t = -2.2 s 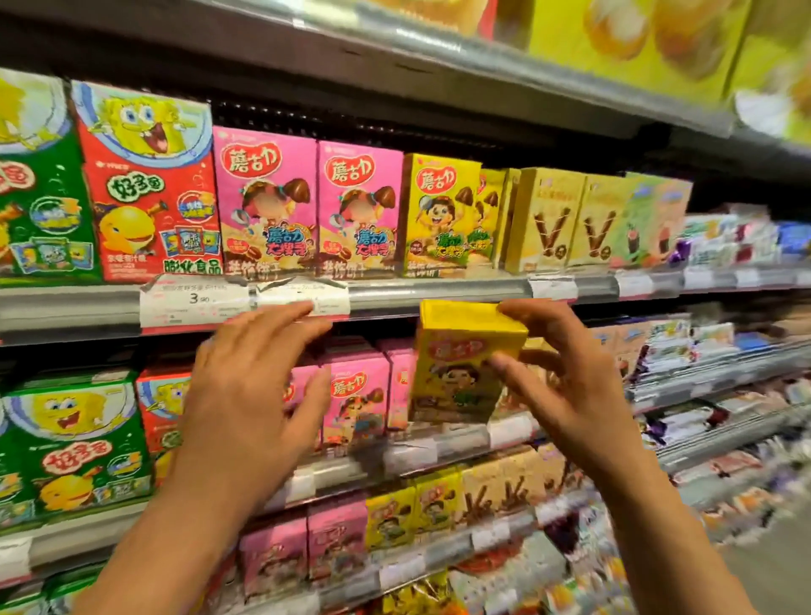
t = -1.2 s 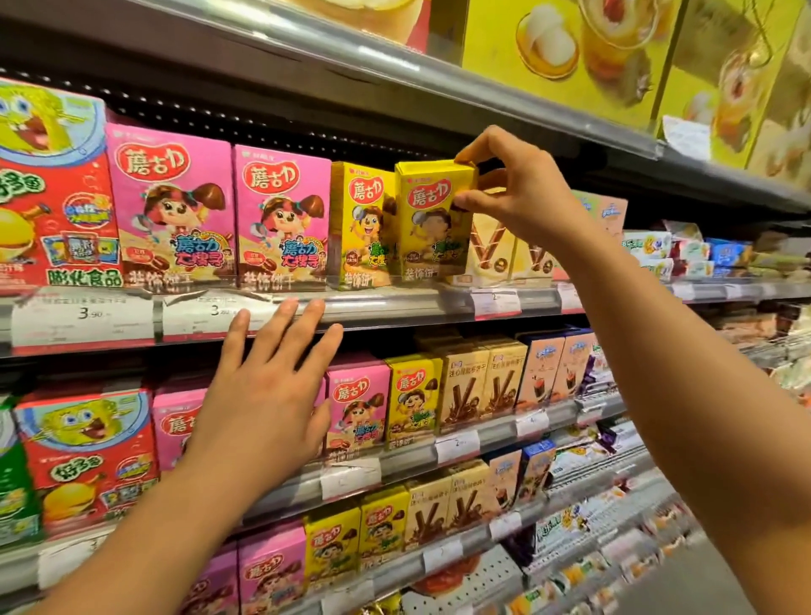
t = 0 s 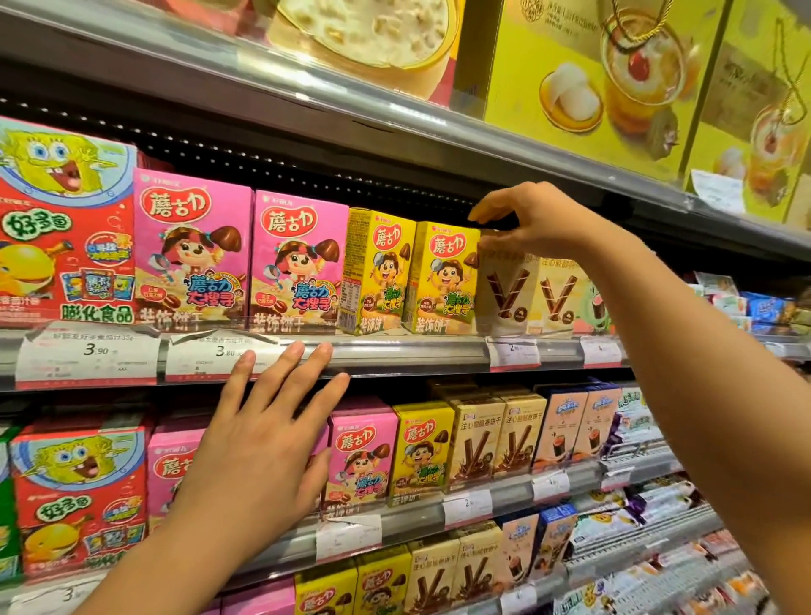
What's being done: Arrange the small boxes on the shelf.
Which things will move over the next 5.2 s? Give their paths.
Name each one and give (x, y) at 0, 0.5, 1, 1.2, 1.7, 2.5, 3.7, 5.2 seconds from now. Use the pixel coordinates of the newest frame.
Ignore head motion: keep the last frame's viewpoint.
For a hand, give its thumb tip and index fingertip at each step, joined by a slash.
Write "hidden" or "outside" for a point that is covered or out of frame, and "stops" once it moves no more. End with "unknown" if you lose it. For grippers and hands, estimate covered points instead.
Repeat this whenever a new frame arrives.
left hand: (323, 456)/(330, 387) (326, 454)/(332, 388) (329, 453)/(334, 387) (328, 454)/(333, 388) (321, 460)/(336, 386) (324, 459)/(338, 385) (307, 462)/(325, 391) outside
right hand: (481, 241)/(471, 221) (511, 252)/(505, 232) (464, 231)/(456, 205) (444, 250)/(439, 227) (444, 236)/(442, 224) (369, 233)/(378, 219) (294, 595)/(304, 514) outside

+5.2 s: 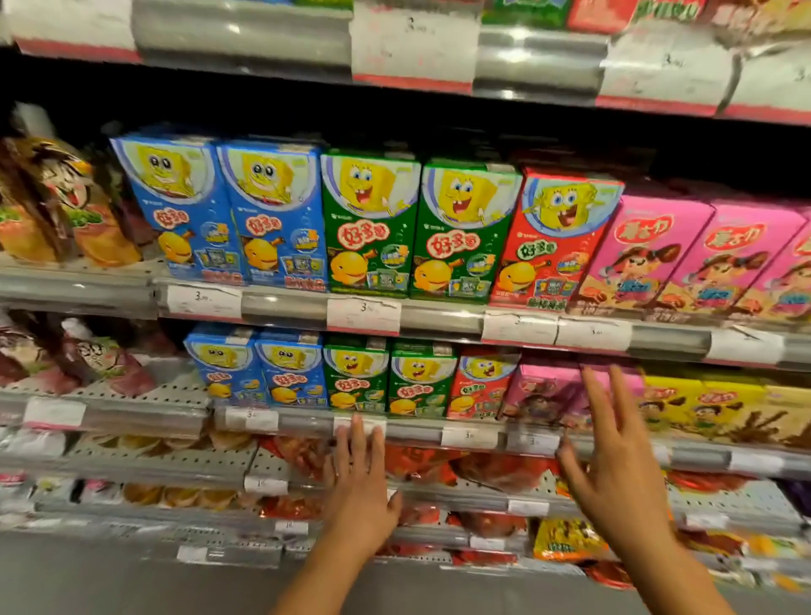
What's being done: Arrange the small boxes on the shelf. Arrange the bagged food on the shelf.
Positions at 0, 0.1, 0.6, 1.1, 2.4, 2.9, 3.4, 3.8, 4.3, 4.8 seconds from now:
yellow orange peel candy bag: (573, 535) (573, 535) (573, 535) (573, 535) (570, 571) (516, 603) outside (435, 583) (429, 601) (405, 579)
red Good Luck candy bag: hidden hidden (316, 443) (316, 443) (316, 443) (316, 443) (316, 443) (319, 431) (310, 457) (302, 480)
left hand: (399, 487)/(372, 421) (398, 490)/(371, 424) (385, 475)/(372, 429) (428, 532)/(415, 491) (424, 530)/(415, 490) (425, 534)/(419, 495) (344, 483)/(307, 471) (336, 461)/(289, 449) (269, 490)/(266, 472) (245, 515)/(241, 511)
right hand: (560, 443)/(584, 373) (533, 498)/(541, 437) (470, 545)/(479, 495) (466, 531)/(481, 493) (594, 498)/(629, 482) unknown

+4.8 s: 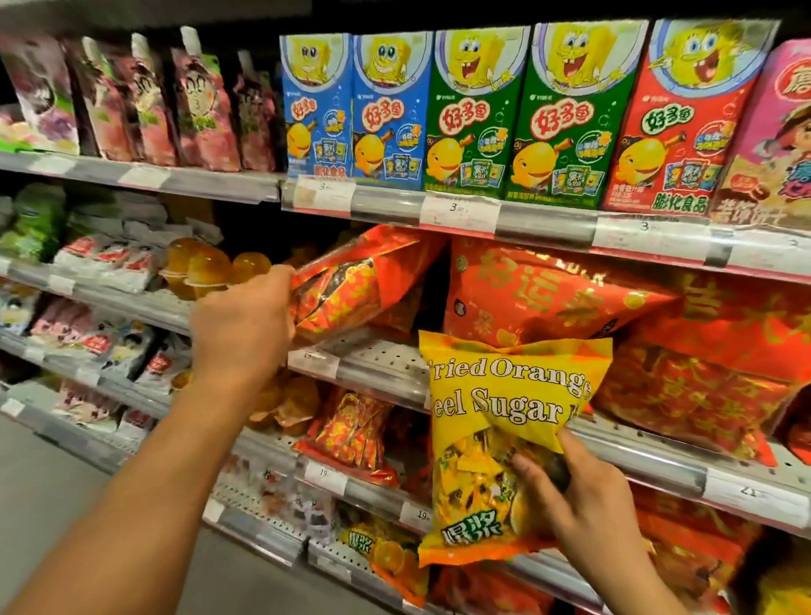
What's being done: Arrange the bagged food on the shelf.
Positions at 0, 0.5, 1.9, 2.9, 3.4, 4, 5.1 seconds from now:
yellow orange peel candy bag: (504, 441) (423, 409) (356, 287) (453, 345) stops
red Good Luck candy bag: (361, 285) (262, 361) (202, 377) (365, 354) (367, 408) (371, 406) outside
left hand: (276, 297)/(273, 290) (180, 449)/(184, 431) (137, 468)/(137, 453) (402, 491)/(365, 420) (328, 460)/(335, 436) (365, 483)/(339, 455) (622, 533)/(621, 456)
right hand: (521, 462)/(528, 436) (429, 432)/(443, 408) (355, 317)/(389, 322) (341, 378)/(374, 335) (378, 419)/(378, 403) (390, 458)/(416, 416) outside

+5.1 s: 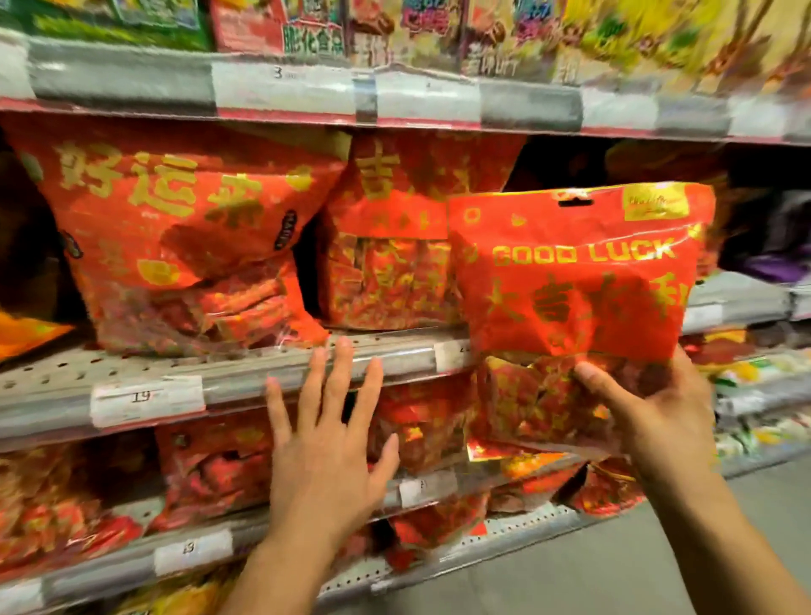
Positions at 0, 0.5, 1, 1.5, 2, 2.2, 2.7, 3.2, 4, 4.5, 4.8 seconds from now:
red Good Luck candy bag: (573, 317) (591, 312) (598, 322) (564, 231) (559, 224) (557, 223) (556, 216) stops
yellow orange peel candy bag: hidden (546, 414) (546, 414) (546, 414) (546, 414) (546, 414) (546, 414) (539, 411) (568, 439) (598, 475) (599, 461)
left hand: (388, 440)/(369, 366) (385, 437)/(367, 368) (388, 440)/(365, 369) (398, 435)/(366, 372) (384, 433)/(365, 368) (378, 435)/(367, 364) (372, 437)/(366, 363) (375, 429)/(367, 361) (385, 428)/(366, 359) (383, 444)/(369, 364) (394, 444)/(380, 375)
right hand: (577, 364)/(605, 339) (613, 336)/(626, 331) (629, 320)/(649, 320) (593, 215)/(609, 215) (536, 245)/(635, 192) (518, 254)/(610, 210) (607, 380)/(622, 381) (541, 394)/(573, 381) (580, 446)/(589, 422) (593, 542)/(607, 494) (573, 551)/(606, 507)

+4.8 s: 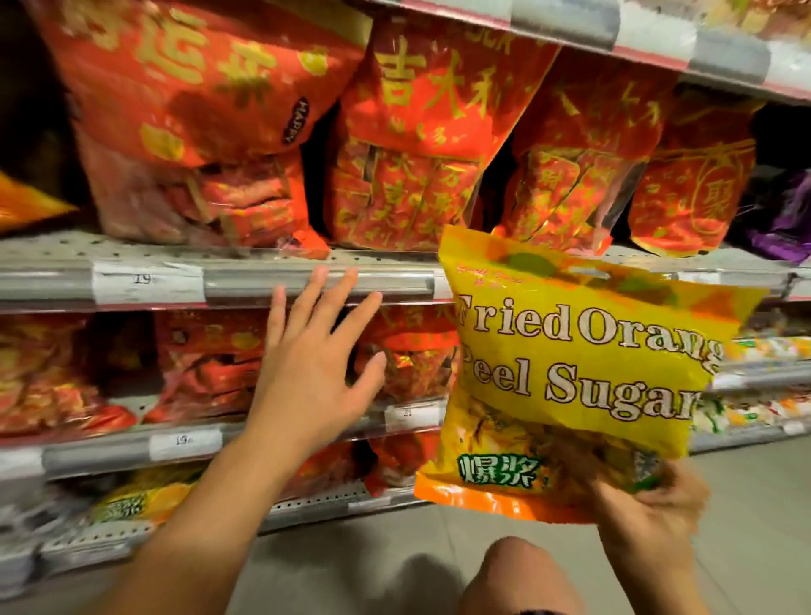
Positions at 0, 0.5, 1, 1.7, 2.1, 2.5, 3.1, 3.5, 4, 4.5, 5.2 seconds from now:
yellow orange peel candy bag: (577, 378) (287, 419) (62, 474) outside outside outside outside outside (73, 490) (232, 447) (380, 393)
red Good Luck candy bag: (51, 380) (51, 380) (51, 380) outside (15, 368) (7, 365) (9, 420) (118, 476) (343, 426) (428, 418) (573, 454)
left hand: (382, 351)/(375, 288) (279, 447)/(280, 389) (1, 478)/outside outside outside outside outside outside (23, 501)/(12, 480) (235, 456)/(225, 438) (364, 367)/(363, 357)
right hand: (539, 457)/(576, 424) (339, 470)/(336, 414) (182, 483)/(162, 422) outside/(53, 408) outside/(48, 388) (17, 355)/(51, 353) (33, 442)/(39, 427) (148, 515)/(148, 483) (326, 496)/(346, 502) (400, 477)/(413, 463) (560, 486)/(602, 457)

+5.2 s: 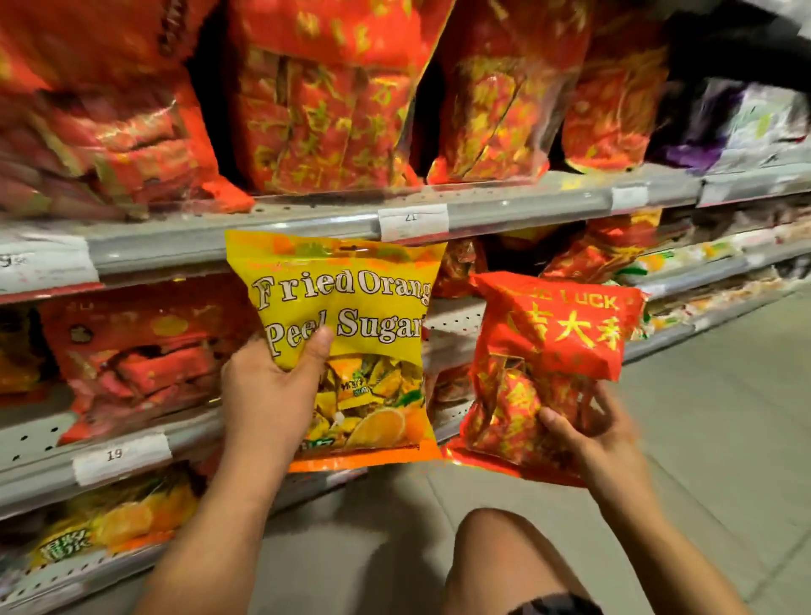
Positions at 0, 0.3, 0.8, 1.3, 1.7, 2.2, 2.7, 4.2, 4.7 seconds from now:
yellow orange peel candy bag: (345, 349) (387, 326) (376, 327) (381, 334) (350, 349) outside outside outside outside
red Good Luck candy bag: (542, 378) (536, 346) (472, 282) stops
left hand: (321, 326)/(318, 318) (375, 297)/(358, 311) (360, 308)/(332, 357) (355, 305)/(332, 355) (316, 327)/(305, 357) outside outside (227, 395)/(194, 331) (203, 379)/(181, 331)
right hand: (535, 409)/(568, 376) (543, 378)/(564, 340) (485, 280)/(492, 260) (476, 285)/(495, 272) (409, 310)/(426, 272) (346, 325)/(395, 280) (345, 326)/(392, 288) (355, 331)/(390, 311) (384, 334)/(399, 279)

